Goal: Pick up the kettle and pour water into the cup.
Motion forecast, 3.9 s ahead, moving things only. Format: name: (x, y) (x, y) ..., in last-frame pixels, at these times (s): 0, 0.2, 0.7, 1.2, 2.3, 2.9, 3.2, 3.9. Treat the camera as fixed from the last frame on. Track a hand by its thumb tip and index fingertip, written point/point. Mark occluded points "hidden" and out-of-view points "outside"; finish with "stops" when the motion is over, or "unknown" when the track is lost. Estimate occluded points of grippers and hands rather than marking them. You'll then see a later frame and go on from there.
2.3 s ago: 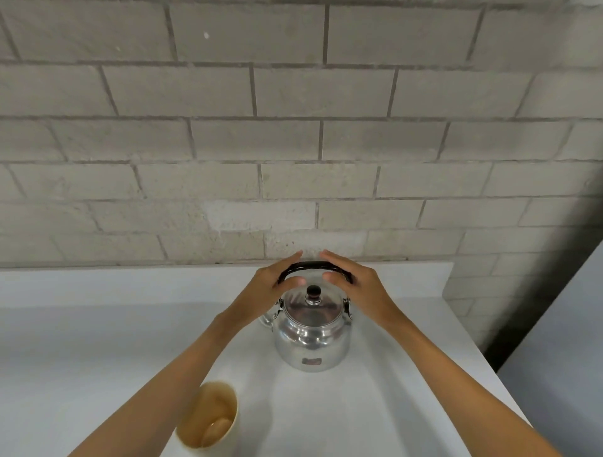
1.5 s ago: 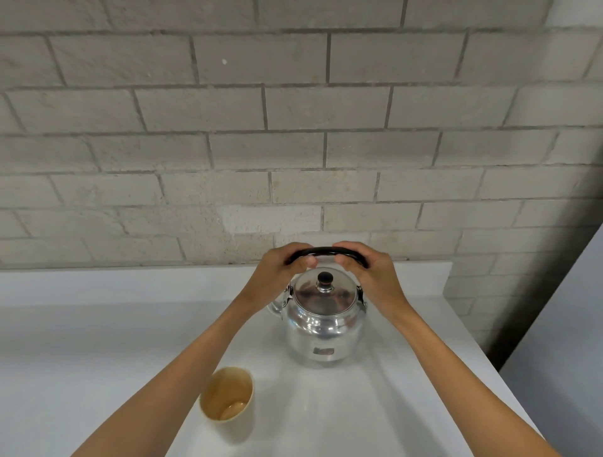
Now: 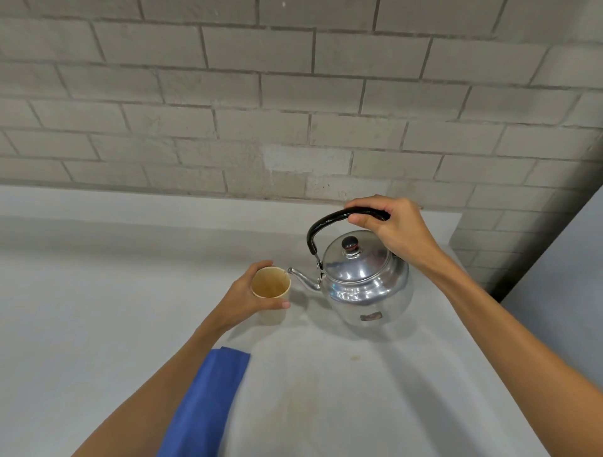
silver kettle with black handle: (366, 281) (368, 280) (370, 278) (372, 274) (381, 269) (386, 268) (386, 263) (363, 279)
right hand: (349, 218)/(344, 203) (347, 219)/(341, 205) (348, 215)/(341, 201) (347, 213)/(340, 199) (350, 206)/(343, 193) (352, 204)/(344, 190) (349, 202)/(341, 188) (363, 209)/(358, 194)

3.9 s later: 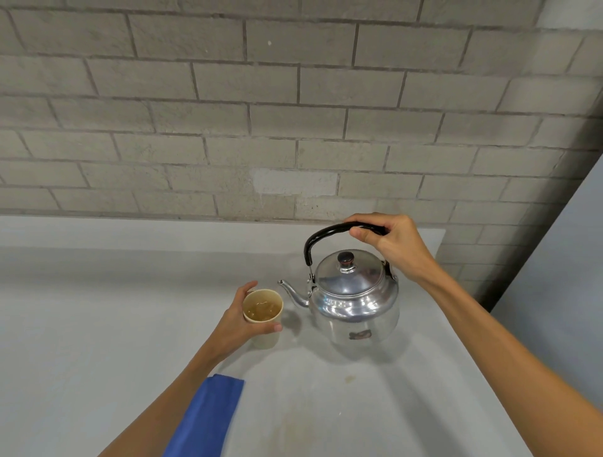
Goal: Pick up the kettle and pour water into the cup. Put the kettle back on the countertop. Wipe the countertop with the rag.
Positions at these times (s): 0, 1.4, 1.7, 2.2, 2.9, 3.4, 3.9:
silver kettle with black handle: (353, 299) (329, 273) stops
left hand: (283, 329)/(262, 281) (322, 221)/(324, 228) (322, 222)/(325, 229) (320, 243)/(320, 229) (258, 366)/(264, 358) (216, 431)/(221, 414) outside
right hand: (351, 231)/(345, 217) (341, 229)/(339, 218) (340, 228)/(337, 218) (347, 225)/(343, 215) (291, 351)/(283, 349) (243, 385)/(242, 372) (216, 399)/(231, 392)

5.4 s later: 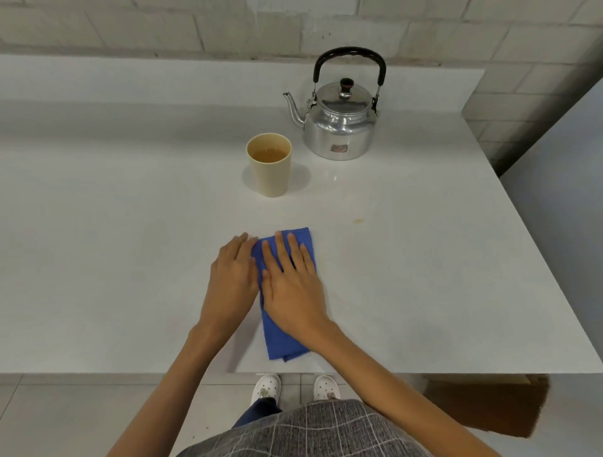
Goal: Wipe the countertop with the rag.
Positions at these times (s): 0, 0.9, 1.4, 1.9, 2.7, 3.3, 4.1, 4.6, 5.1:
folded blue rag: (285, 294) (314, 294) (399, 250) (320, 259) (314, 247) (330, 272) (275, 264) (217, 252) (208, 269)
left hand: (248, 261)/(251, 239) (263, 268)/(260, 243) (262, 270)/(261, 244) (263, 269)/(260, 243) (260, 269)/(259, 247) (209, 285)/(222, 274) (258, 296)/(239, 295) (200, 291)/(194, 286) (194, 301)/(161, 301)
right hand: (266, 267)/(270, 237) (298, 272)/(296, 242) (384, 224)/(388, 201) (306, 238)/(302, 212) (291, 224)/(294, 200) (302, 248)/(301, 221) (275, 219)/(293, 218) (214, 201)/(219, 197) (218, 217)/(225, 217)

